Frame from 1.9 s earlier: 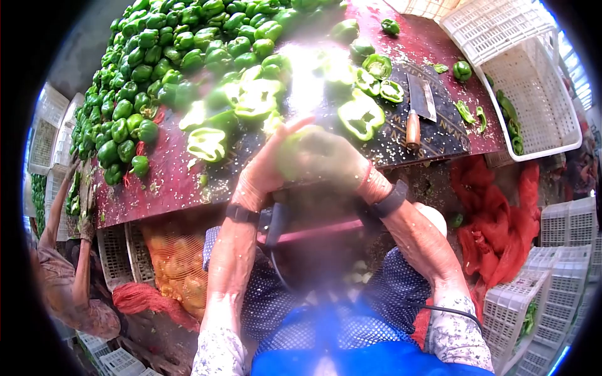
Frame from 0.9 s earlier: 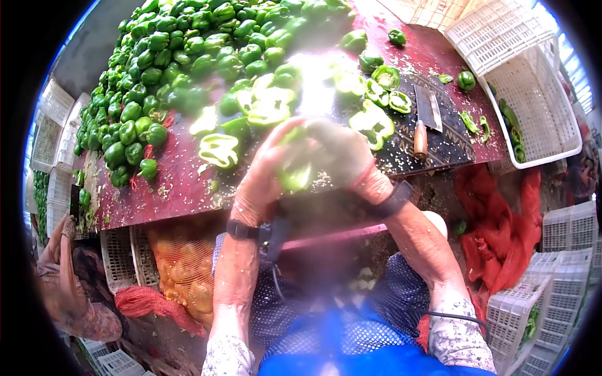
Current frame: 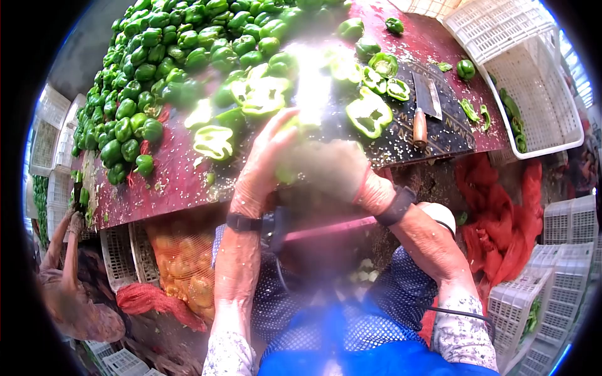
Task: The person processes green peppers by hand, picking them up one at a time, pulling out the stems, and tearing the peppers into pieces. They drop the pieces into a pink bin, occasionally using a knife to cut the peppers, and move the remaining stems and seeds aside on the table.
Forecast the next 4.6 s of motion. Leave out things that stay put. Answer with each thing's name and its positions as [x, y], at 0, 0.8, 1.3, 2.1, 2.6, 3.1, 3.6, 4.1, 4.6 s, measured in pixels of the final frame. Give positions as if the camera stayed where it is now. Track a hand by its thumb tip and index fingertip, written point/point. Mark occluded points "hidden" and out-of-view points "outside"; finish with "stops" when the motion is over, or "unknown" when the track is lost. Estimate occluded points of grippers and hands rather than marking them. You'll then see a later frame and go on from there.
large green pepper piece: [290, 160] [337, 131] [557, 256] hidden hidden hidden hidden hidden hidden
hollow green pepper half: [369, 113] [369, 113] [369, 113] [364, 113] [298, 131] [320, 148] [298, 148] [319, 173] [315, 169]
left hand: [292, 131]/[297, 112] [276, 120]/[302, 109] [311, 138]/[324, 123] [303, 131]/[313, 120] [266, 116]/[312, 111] [305, 128]/[323, 117] [298, 131]/[299, 113] [293, 137]/[327, 143] [304, 150]/[326, 133]
right hand: [309, 162]/[305, 157] [354, 118]/[338, 106] [557, 257]/[557, 252] [374, 112]/[372, 105] [334, 134]/[329, 112] [324, 142]/[315, 133] [339, 131]/[343, 113] [321, 149]/[314, 128] [336, 127]/[326, 125]

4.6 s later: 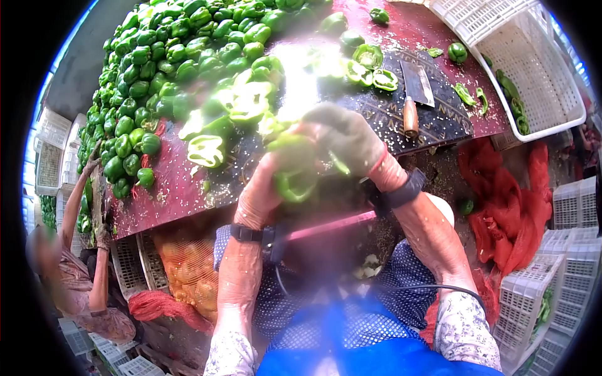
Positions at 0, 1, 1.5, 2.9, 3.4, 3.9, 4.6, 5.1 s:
hollow green pepper half: [294, 169] [301, 177] [274, 166] hidden hidden hidden hidden hidden
small cut green pepper top: [385, 80] [385, 80] [385, 80] [385, 80] [372, 79] [304, 154] [304, 160] [285, 156]
left hand: [279, 151]/[305, 132] [314, 183]/[318, 156] [240, 146]/[287, 124] [289, 141]/[303, 130] [271, 128]/[287, 117] [280, 134]/[306, 126] [278, 130]/[290, 114] [283, 132]/[279, 101]
right hand: [308, 126]/[301, 125] [300, 131]/[300, 125] [336, 108]/[332, 90] [584, 153]/[579, 140] [365, 84]/[379, 75] [313, 132]/[313, 121] [291, 183]/[288, 172] [299, 156]/[304, 146]

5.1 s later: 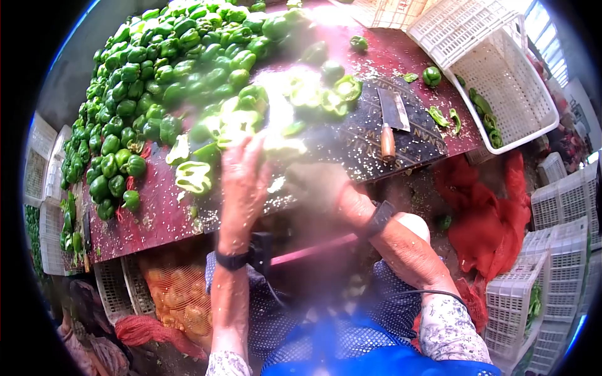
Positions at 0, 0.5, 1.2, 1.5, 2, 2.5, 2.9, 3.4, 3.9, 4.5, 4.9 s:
small cut green pepper top: [270, 184] [250, 179] [270, 201] hidden hidden hidden [263, 208] [269, 198] hidden hidden hidden
cut green pepper top: [334, 102] [328, 101] [287, 163] [305, 167] [297, 172] [296, 174] [265, 159] [291, 153] [311, 158] hidden hidden
left hand: [274, 162]/[271, 133] [244, 154]/[251, 151] [282, 174]/[284, 154] [293, 183]/[294, 147] [287, 189]/[288, 153] [283, 193]/[283, 153] [253, 179]/[253, 147] [251, 156]/[267, 151] [276, 165]/[297, 150] [299, 169]/[305, 159] [272, 164]/[282, 152]
right hand: [286, 184]/[291, 174] [329, 116]/[335, 107] [299, 169]/[295, 159] [294, 162]/[290, 155] [289, 179]/[286, 180] [290, 181]/[297, 171] [309, 168]/[302, 158] [295, 169]/[287, 149] [326, 183]/[334, 159] [566, 192]/[571, 182] [349, 80]/[350, 70]

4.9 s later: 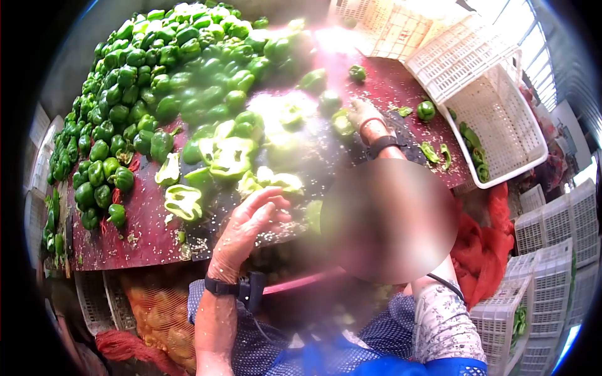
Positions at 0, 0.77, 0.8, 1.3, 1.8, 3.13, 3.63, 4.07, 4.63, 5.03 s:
round green pepper top: [345, 121] [269, 204] [269, 202] [271, 206] [276, 209] [270, 207] [534, 269] hidden hidden hidden
left hand: [272, 204]/[281, 191] [252, 198]/[273, 186] [254, 197]/[272, 184] [256, 203]/[267, 186] [262, 204]/[275, 195] [259, 203]/[266, 192] [295, 214]/[297, 198] [384, 323]/[386, 311] [392, 265]/[391, 265] [324, 234]/[323, 225]
right hand: [349, 115]/[351, 104] [285, 217]/[283, 198] [282, 219]/[280, 199] [271, 231]/[268, 199] [272, 227]/[272, 208] [267, 229]/[272, 188] [526, 267]/[523, 265] [430, 323]/[433, 315] [442, 262]/[442, 258] [415, 214]/[415, 199]

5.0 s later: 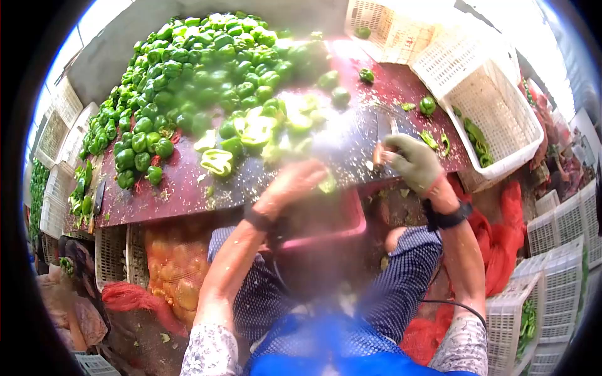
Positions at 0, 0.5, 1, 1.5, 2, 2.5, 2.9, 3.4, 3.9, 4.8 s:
curved green pepper piece: [299, 124] [296, 123] [304, 135] [293, 134] [279, 143] [264, 142] [258, 142] [280, 147] [270, 146] [285, 147]
left hand: [321, 175]/[322, 172] [259, 145]/[263, 144] [293, 146]/[291, 135] [290, 129]/[298, 127] [264, 132]/[282, 133] [262, 136]/[272, 133] [241, 129]/[268, 128] [265, 141]/[274, 139] [260, 139]/[267, 138] [278, 146]/[281, 141]
right hand: [388, 153]/[387, 142] [291, 127]/[297, 124] [301, 136]/[306, 127] [294, 145]/[295, 128] [281, 154]/[282, 136] [268, 151]/[267, 134] [270, 148]/[268, 133] [267, 164]/[272, 148] [260, 163]/[266, 146] [278, 166]/[283, 162]

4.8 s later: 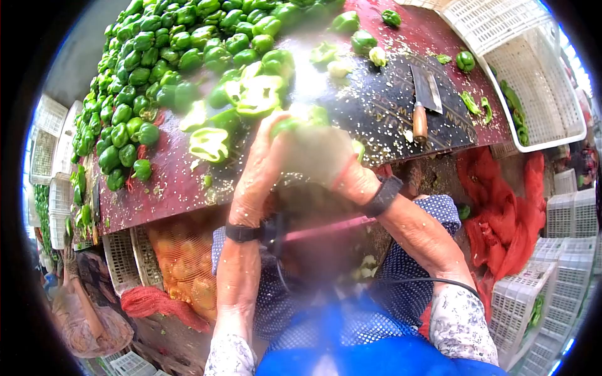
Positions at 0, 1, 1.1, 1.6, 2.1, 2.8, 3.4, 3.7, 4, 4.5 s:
curved green pepper piece: [299, 124] [294, 124] [284, 128] [230, 148] [214, 158] [201, 176] [246, 184] [254, 206] [250, 207] [245, 203]
large green pepper half: [259, 96] [259, 96] [259, 96] [259, 96] [259, 96] [267, 97] [270, 124] [289, 139] [290, 143] [288, 147]
left hand: [288, 129]/[293, 116] [278, 129]/[288, 117] [266, 127]/[270, 113] [219, 132]/[223, 122] [194, 134]/[206, 126] [182, 135]/[201, 125] [253, 139]/[263, 115] [269, 156]/[261, 113] [267, 161]/[266, 116] [262, 157]/[266, 125]
right hand: [291, 150]/[298, 142] [292, 148]/[292, 141] [302, 131]/[303, 125] [313, 131]/[314, 121] [283, 136]/[273, 132] [272, 113]/[272, 105] [286, 147]/[286, 125] [295, 141]/[281, 123] [295, 147]/[276, 126] [300, 132]/[292, 130]

